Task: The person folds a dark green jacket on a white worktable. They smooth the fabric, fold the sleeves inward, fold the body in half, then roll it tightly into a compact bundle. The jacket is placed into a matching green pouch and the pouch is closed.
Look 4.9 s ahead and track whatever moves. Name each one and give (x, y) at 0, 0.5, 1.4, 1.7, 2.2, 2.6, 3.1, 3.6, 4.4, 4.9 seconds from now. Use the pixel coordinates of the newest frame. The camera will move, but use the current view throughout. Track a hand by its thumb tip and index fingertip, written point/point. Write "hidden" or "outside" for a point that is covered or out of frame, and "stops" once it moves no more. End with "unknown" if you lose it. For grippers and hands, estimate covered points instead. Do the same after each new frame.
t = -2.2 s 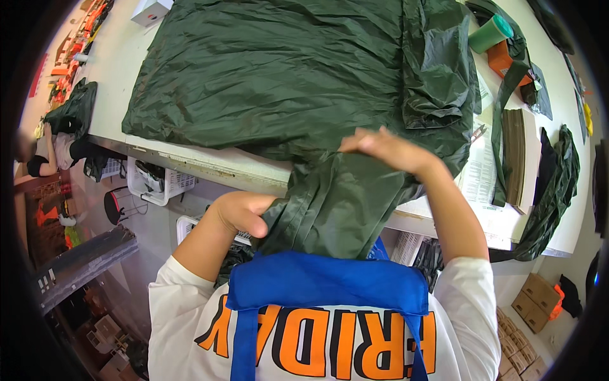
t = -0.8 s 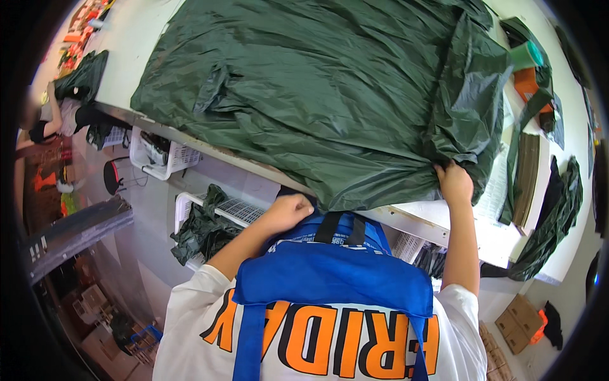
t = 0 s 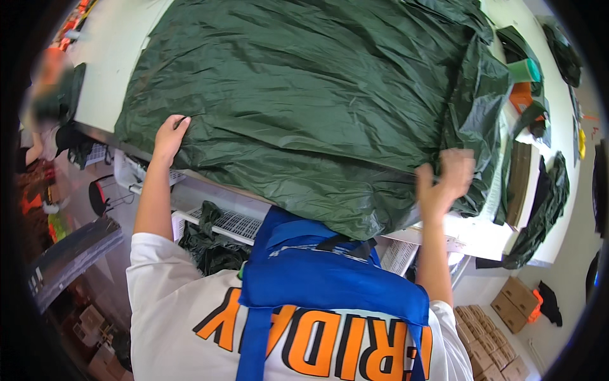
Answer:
dark green jacket: (309, 110) (311, 103) (301, 111) (289, 109) (276, 107) (290, 102) (327, 102) (326, 124) (324, 115) (302, 110)
left hand: (188, 117)/(187, 120) (191, 118)/(190, 118) (180, 120)/(185, 114) (174, 126)/(164, 122) (148, 153)/(144, 154) (216, 80)/(211, 60) (278, 112)/(287, 89) (308, 73)/(287, 56) (231, 68)/(234, 72) (247, 55)/(237, 55)
right hand: (419, 177)/(439, 161) (466, 81)/(461, 57) (347, 230)/(340, 198) (362, 244)/(361, 214) (400, 239)/(392, 227) (439, 146)/(447, 147) (456, 208)/(457, 216) (416, 177)/(433, 157) (459, 122)/(467, 116) (428, 80)/(434, 83)

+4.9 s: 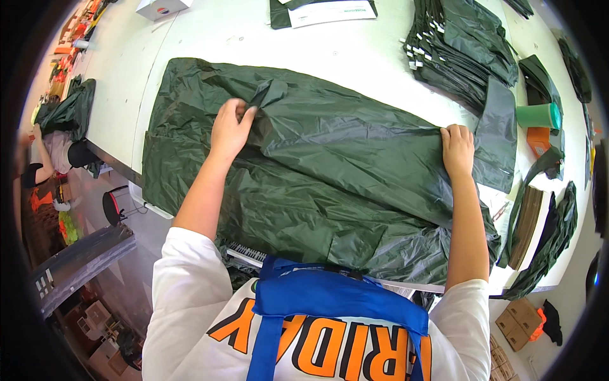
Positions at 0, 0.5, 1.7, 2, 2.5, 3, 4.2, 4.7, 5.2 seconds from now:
dark green jacket: (314, 171) (309, 169) (322, 210) (347, 220) (342, 216) (325, 211) (289, 210) (425, 262) (437, 204)
left hand: (255, 109)/(244, 108) (263, 80)/(258, 69) (269, 228)/(266, 195) (263, 224)/(263, 192) (273, 224)/(272, 198) (278, 223)/(275, 197) (173, 202)/(178, 197) (537, 341)/(558, 308) (378, 274)/(405, 252)
right hand: (443, 131)/(450, 133) (442, 132)/(450, 128) (419, 270)/(420, 263) (486, 241)/(489, 225) (478, 238)/(484, 217) (335, 221)/(373, 184) (317, 265)/(346, 231) (299, 248)/(307, 233) (305, 245)/(302, 227)

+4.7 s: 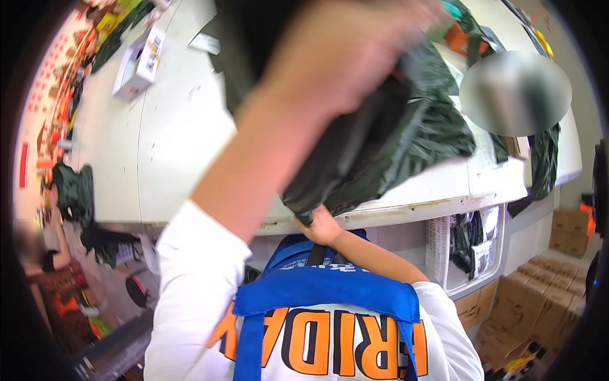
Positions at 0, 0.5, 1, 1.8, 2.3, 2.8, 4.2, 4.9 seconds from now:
dark green jacket: (366, 133) (385, 124) (364, 147) (345, 159) (349, 166) (348, 164) (346, 175) (359, 171)
left hand: (401, 14)/(401, 2) (363, 197)/(365, 155) (287, 218)/(308, 198) (276, 239)/(275, 210) (278, 239)/(277, 213) (276, 238)/(276, 213) (240, 159)/(235, 153) (316, 207)/(305, 173)
right hand: (295, 223)/(297, 208) (300, 218)/(292, 205) (421, 176)/(417, 183) (418, 105)/(410, 119) (452, 146)/(440, 142) (439, 129)/(431, 128) (449, 129)/(451, 137) (474, 173)/(472, 168)

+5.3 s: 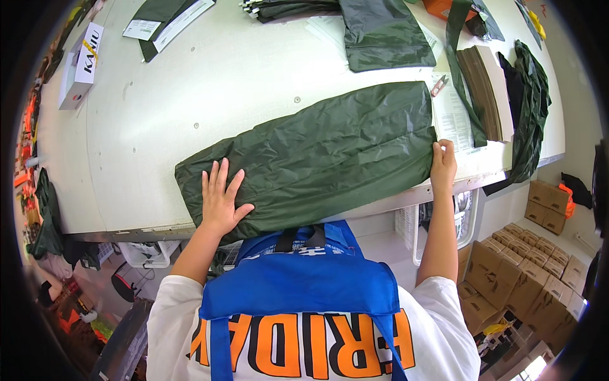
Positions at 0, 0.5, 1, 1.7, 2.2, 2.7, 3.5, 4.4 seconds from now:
dark green jacket: (314, 159) (314, 156) (334, 149) (373, 149) (382, 149) (369, 155) (373, 160) (373, 161)
left hand: (255, 206)/(242, 171) (320, 166)/(339, 147) (390, 130)/(395, 123) (379, 114)/(387, 109) (386, 130)/(386, 127) (360, 126)/(366, 98) (404, 104)/(413, 93) (402, 117)/(412, 117)
right hand: (438, 145)/(438, 146) (431, 142)/(432, 146) (426, 140)/(425, 146) (433, 147)/(438, 144) (431, 163)/(439, 159) (452, 164)/(440, 155) (438, 179)/(448, 175) (430, 176)/(434, 163)

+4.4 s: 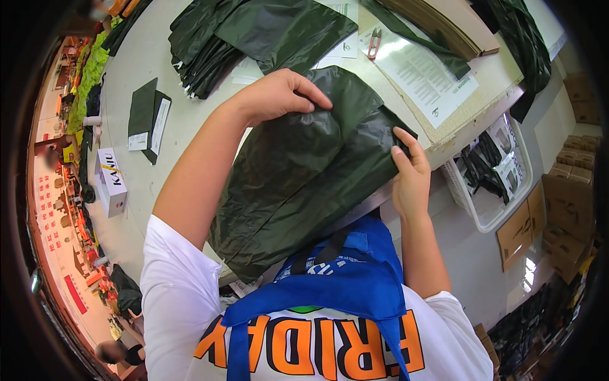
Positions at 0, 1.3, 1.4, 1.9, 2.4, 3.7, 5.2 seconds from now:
dark green jacket: (309, 171) (307, 174) (305, 175) (284, 195) (276, 190) (288, 171) (304, 142)
left hand: (308, 117)/(328, 106) (310, 99)/(320, 79) (279, 136)/(279, 112) (261, 265)/(235, 264) (250, 271)/(238, 253) unknown
right hand: (392, 150)/(393, 131) (332, 120)/(347, 112) (336, 120)/(349, 112) (356, 101)/(361, 103) (364, 81)/(368, 81) (358, 68)/(364, 54) (298, 147)/(277, 144)

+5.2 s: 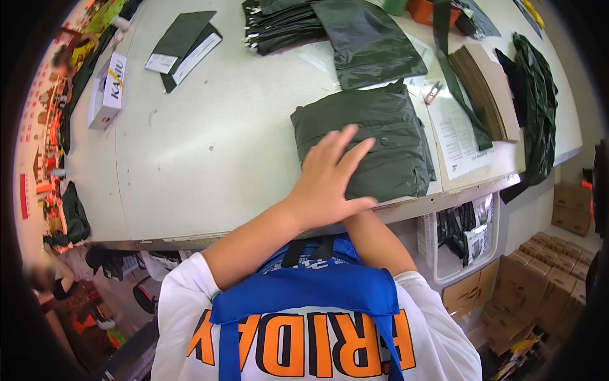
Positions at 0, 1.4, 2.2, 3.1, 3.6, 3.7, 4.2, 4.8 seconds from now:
dark green jacket: (362, 143) (358, 145) (353, 140) (357, 144) (358, 140) (356, 143) (354, 146) (342, 145)
left hand: (368, 206)/(369, 140) (333, 208)/(323, 165) (327, 202)/(322, 162) (398, 217)/(404, 188) (393, 214)/(394, 182) (391, 215)/(394, 186) (355, 221)/(364, 206) (300, 182)/(313, 182)
right hand: (345, 144)/(320, 132) (414, 136)/(416, 139) (407, 140)/(403, 132) (406, 189)/(411, 180) (395, 186)/(399, 178) (389, 188)/(391, 179) (417, 150)/(413, 150) (395, 155)/(390, 152)

